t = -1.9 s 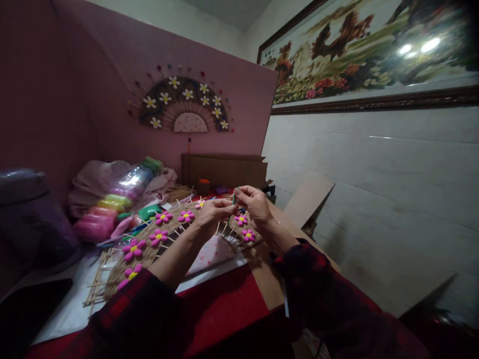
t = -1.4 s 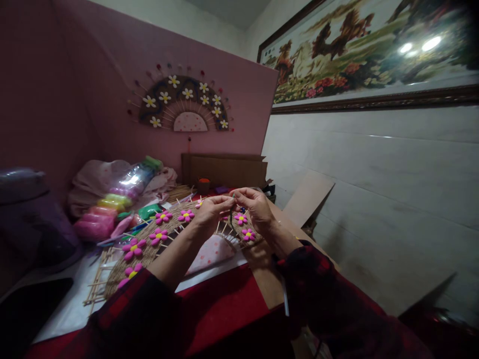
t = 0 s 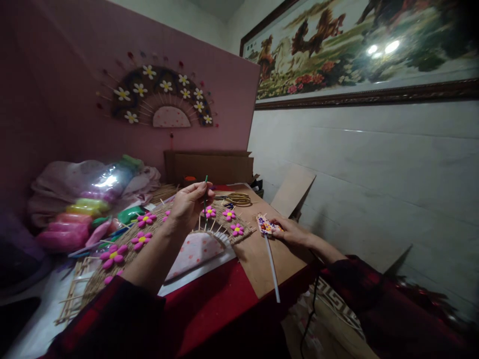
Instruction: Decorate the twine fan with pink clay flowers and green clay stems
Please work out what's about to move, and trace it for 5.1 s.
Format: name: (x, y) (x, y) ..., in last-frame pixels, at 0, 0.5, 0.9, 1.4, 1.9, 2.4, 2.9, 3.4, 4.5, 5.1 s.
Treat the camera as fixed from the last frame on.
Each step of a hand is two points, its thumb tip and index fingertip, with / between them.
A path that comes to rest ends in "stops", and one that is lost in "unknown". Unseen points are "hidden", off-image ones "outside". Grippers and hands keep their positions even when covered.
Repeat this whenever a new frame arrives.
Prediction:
floral patterned hot glue gun: (267, 226) (283, 204) (264, 217) (261, 219) (260, 218) (252, 217) (255, 217) (260, 224) stops
right hand: (273, 232)/(267, 225) (286, 213)/(282, 215) (259, 229)/(270, 240) (259, 229)/(270, 237) (258, 229)/(269, 237) (249, 228)/(263, 236) (253, 227)/(267, 235) (258, 235)/(272, 241) (258, 235)/(270, 238) (258, 234)/(269, 238)

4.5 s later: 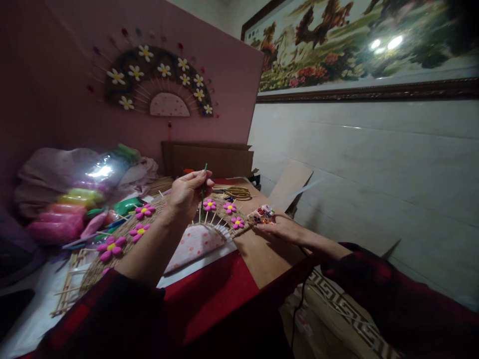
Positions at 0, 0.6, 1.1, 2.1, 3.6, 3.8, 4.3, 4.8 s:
floral patterned hot glue gun: (262, 216) (261, 216) (260, 214) (255, 210) (247, 209) stops
right hand: (259, 228)/(271, 231) (259, 227)/(271, 231) (257, 225)/(270, 231) (251, 220)/(260, 225) (242, 221)/(257, 226) (243, 221)/(257, 226) (244, 220)/(256, 227) (243, 221)/(251, 228)

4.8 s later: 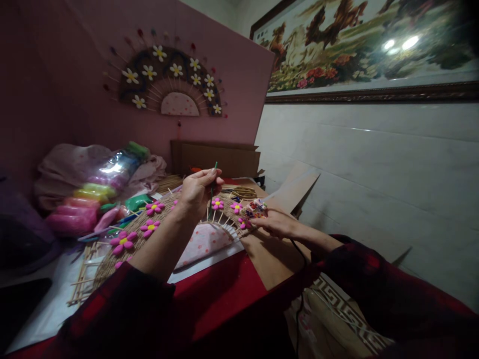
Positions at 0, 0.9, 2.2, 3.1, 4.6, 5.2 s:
floral patterned hot glue gun: (254, 209) (250, 209) (242, 203) (242, 199) (241, 192) (239, 190)
right hand: (252, 221)/(259, 228) (245, 223)/(253, 227) (238, 216)/(245, 222) (236, 211)/(244, 216) (236, 202)/(246, 205) (233, 201)/(243, 203)

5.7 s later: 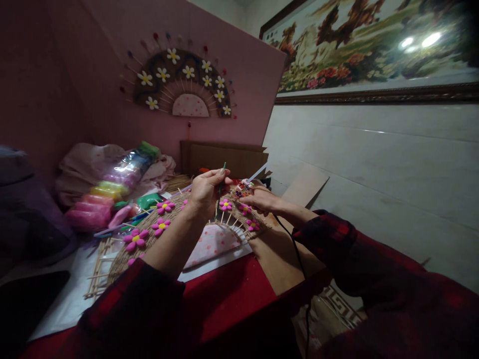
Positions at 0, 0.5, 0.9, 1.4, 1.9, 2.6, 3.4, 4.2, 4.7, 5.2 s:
floral patterned hot glue gun: (243, 189) (239, 188) (237, 186) (235, 185) (235, 185) (233, 185) (230, 185) (229, 187) stops
left hand: (227, 170)/(229, 172) (226, 168)/(227, 171) (225, 167)/(225, 169) (225, 166)/(225, 169) (225, 166)/(225, 169) (223, 164)/(224, 167) (219, 164)/(223, 165) stops
right hand: (241, 201)/(251, 204) (237, 200)/(247, 204) (233, 199)/(242, 202) (231, 198)/(240, 201) (231, 198)/(241, 200) (229, 196)/(241, 197) (228, 199)/(235, 199) (226, 201)/(232, 202) (225, 204)/(229, 206) (223, 204)/(227, 205)

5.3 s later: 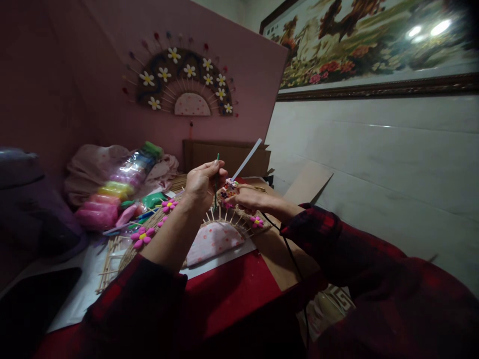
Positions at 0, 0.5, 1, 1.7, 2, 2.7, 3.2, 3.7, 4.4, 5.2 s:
green clay stem: (216, 182) (215, 181) (214, 181) (212, 180) (212, 179) (210, 177) (211, 177) (213, 181) (239, 184) (254, 193)
floral patterned hot glue gun: (229, 187) (229, 188) (228, 188) (229, 189) (235, 183) (237, 191) (272, 169) (282, 209) (298, 213) (298, 213)
left hand: (220, 161)/(223, 163) (219, 160)/(222, 162) (218, 159)/(220, 161) (215, 160)/(218, 160) (214, 159)/(217, 159) (212, 157)/(215, 157) (213, 158)/(216, 158) (216, 162)/(219, 162) (249, 167)/(248, 167) (267, 188)/(263, 190)
right hand: (227, 203)/(231, 203) (225, 201)/(231, 202) (224, 203)/(232, 204) (222, 199)/(228, 204) (230, 193)/(237, 199) (229, 197)/(235, 205) (269, 173)/(266, 181) (287, 217)/(281, 209) (259, 181)/(252, 184) (261, 170)/(262, 175)

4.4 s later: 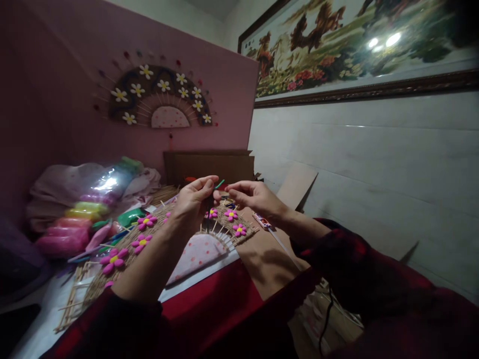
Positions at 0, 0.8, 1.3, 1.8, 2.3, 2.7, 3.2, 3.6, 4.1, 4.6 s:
green clay stem: (210, 196) (225, 204) (223, 206) (221, 211) (223, 210) (229, 206) (230, 208) (235, 214) (238, 217) (241, 218)
left hand: (218, 179)/(219, 179) (237, 199)/(235, 201) (234, 195)/(235, 201) (240, 203)/(232, 204) (239, 197)/(231, 203) (233, 192)/(236, 207) (237, 214)/(230, 216) (233, 220)/(237, 219) stops
right hand: (229, 193)/(225, 195) (228, 182)/(232, 186) (232, 187)/(237, 192) (231, 203)/(236, 209) (233, 209)/(236, 208) (237, 200)/(238, 201) (242, 202)/(244, 203) (244, 214)/(248, 215) (242, 217)/(246, 219) (242, 218)/(245, 218)

